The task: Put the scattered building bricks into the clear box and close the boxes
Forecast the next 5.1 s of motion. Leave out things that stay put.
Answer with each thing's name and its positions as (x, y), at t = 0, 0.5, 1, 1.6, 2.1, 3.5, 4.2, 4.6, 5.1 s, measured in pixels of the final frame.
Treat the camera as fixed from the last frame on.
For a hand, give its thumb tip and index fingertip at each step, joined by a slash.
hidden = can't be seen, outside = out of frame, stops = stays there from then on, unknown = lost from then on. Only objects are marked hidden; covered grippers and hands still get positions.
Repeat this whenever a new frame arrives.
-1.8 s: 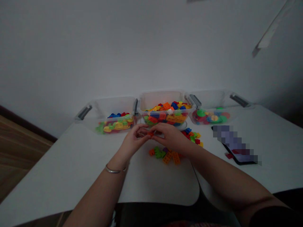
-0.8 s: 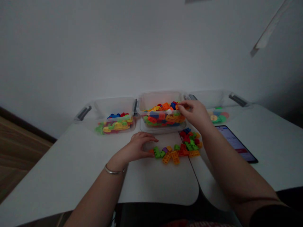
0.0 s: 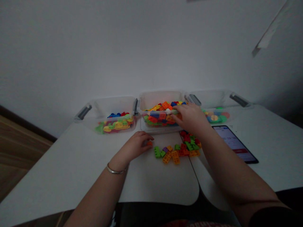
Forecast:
small orange brick: (150, 144) (149, 140) (154, 137) (154, 138) (181, 101) hidden hidden hidden hidden
long green brick: (158, 152) (158, 152) (158, 152) (158, 152) (158, 152) (156, 150) (154, 139) (153, 133) (154, 136)
left hand: (151, 145)/(154, 141) (150, 142)/(152, 138) (155, 137)/(153, 130) (154, 137)/(152, 134) (155, 149)/(157, 140) (155, 154)/(159, 147) (152, 143)/(154, 139) (153, 135)/(151, 130) (153, 135)/(153, 132)
right hand: (171, 115)/(173, 110) (170, 115)/(167, 108) (156, 141)/(150, 140) (155, 139)/(152, 138) (182, 104)/(180, 104) (172, 113)/(174, 113) (170, 114)/(166, 110) (156, 134)/(149, 131) (155, 138)/(150, 136)

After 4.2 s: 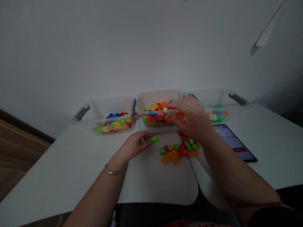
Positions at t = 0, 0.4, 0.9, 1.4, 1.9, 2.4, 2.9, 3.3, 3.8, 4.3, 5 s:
long green brick: (153, 139) (152, 132) (153, 136) (174, 106) (178, 105) hidden hidden hidden hidden hidden hidden
small green brick: (163, 151) (163, 151) (163, 151) (163, 151) (163, 151) (163, 151) (163, 151) (162, 151) (159, 141) (152, 130) (160, 119)
left hand: (152, 143)/(153, 139) (152, 135)/(151, 130) (152, 135)/(152, 132) (152, 141)/(153, 138) (151, 143)/(154, 142) (152, 143)/(155, 143) (157, 151)/(161, 146) (160, 154)/(167, 148) (158, 144)/(157, 138) (151, 132)/(147, 128) (153, 135)/(153, 131)
right hand: (169, 114)/(166, 109) (155, 133)/(149, 131) (154, 137)/(149, 136) (177, 108)/(174, 105) (182, 104)/(178, 106) (176, 108)/(174, 106) (176, 109)/(176, 111) (171, 114)/(170, 108) (163, 122)/(158, 118) (154, 135)/(148, 130) (162, 121)/(159, 120)

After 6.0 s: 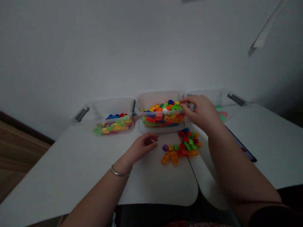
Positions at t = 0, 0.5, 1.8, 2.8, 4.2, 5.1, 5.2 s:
small purple brick: (165, 148) (166, 149) (157, 135) (182, 103) hidden hidden hidden
long yellow brick: (165, 159) (165, 159) (165, 159) (165, 159) (165, 154) (153, 135) (153, 136)
left hand: (157, 144)/(158, 139) (159, 149)/(171, 148) (156, 139)/(155, 129) (157, 143)/(156, 136) (163, 162)/(167, 149) (152, 137)/(154, 127) (151, 136)/(154, 127)
right hand: (181, 105)/(178, 103) (175, 112)/(177, 111) (155, 140)/(152, 136) (184, 104)/(182, 102) (170, 116)/(168, 115) (153, 139)/(149, 135) (153, 139)/(149, 136)

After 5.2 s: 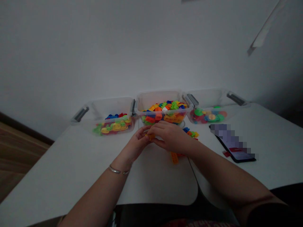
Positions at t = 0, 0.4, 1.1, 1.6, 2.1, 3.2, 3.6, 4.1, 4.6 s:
long yellow brick: (151, 136) (151, 143) (171, 109) (169, 109) hidden hidden hidden hidden hidden
long yellow brick: (174, 158) (174, 158) (174, 158) (174, 158) (175, 159) (152, 133) (153, 133) (166, 110) (168, 111)
left hand: (150, 137)/(152, 127) (151, 145)/(156, 129) (152, 142)/(157, 131) (164, 153)/(165, 139) (172, 161)/(181, 155) (153, 137)/(150, 132) (154, 137)/(151, 132) (151, 137)/(152, 133) (152, 139)/(155, 137)
right hand: (151, 139)/(147, 136) (154, 146)/(153, 146) (174, 107)/(169, 108) (169, 116)/(169, 106) (169, 114)/(166, 106) (157, 132)/(153, 128) (156, 135)/(152, 131) (172, 113)/(165, 111) (175, 108)/(168, 106)

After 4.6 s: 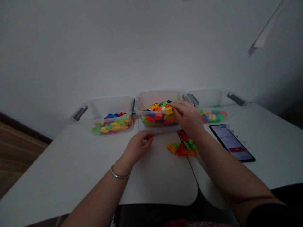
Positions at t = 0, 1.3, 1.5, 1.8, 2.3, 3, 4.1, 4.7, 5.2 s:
long yellow brick: (169, 110) (160, 108) stops
small yellow brick: (169, 147) (169, 147) (169, 147) (170, 140) (172, 128) (174, 110) (177, 107) hidden hidden
small green brick: (176, 146) (176, 146) (176, 146) (176, 146) (176, 146) (176, 146) (176, 146) (175, 145) (163, 129)
small yellow brick: (173, 150) (173, 150) (173, 150) (173, 150) (173, 150) (173, 150) (173, 150) (172, 149) (160, 133)
left hand: (151, 139)/(154, 136) (152, 140)/(156, 138) (152, 140)/(156, 138) (152, 139)/(156, 138) (152, 140)/(156, 138) (152, 140)/(155, 138) (162, 148)/(170, 142) (173, 150)/(178, 143) (163, 131)/(164, 127)
right hand: (175, 108)/(168, 105) (171, 114)/(165, 102) (171, 117)/(167, 114) (168, 145)/(161, 140) (171, 144)/(167, 143) (174, 111)/(171, 109) (176, 109)/(175, 107) (175, 109)/(173, 102) (167, 124)/(163, 122)

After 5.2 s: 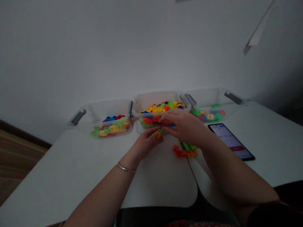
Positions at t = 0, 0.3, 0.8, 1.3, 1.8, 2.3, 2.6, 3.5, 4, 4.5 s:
small green brick: (160, 131) (162, 133) (166, 115) (164, 114) hidden hidden hidden hidden hidden hidden
small yellow brick: (158, 135) (158, 135) (158, 134) (156, 134) (156, 133) (156, 133) (157, 133) (177, 105) hidden hidden
left hand: (160, 133)/(162, 129) (158, 133)/(161, 130) (156, 133)/(158, 129) (154, 131)/(155, 130) (154, 131)/(155, 129) (156, 130)/(155, 127) (158, 132)/(158, 129) (161, 137)/(159, 131) (163, 144)/(167, 138) (170, 155)/(183, 149)
right hand: (163, 127)/(160, 125) (162, 135)/(154, 133) (169, 117)/(162, 113) (163, 119)/(162, 111) (166, 118)/(164, 109) (158, 130)/(156, 128) (155, 137)/(151, 134) (175, 107)/(172, 106) (167, 117)/(167, 113) (166, 120)/(165, 108)

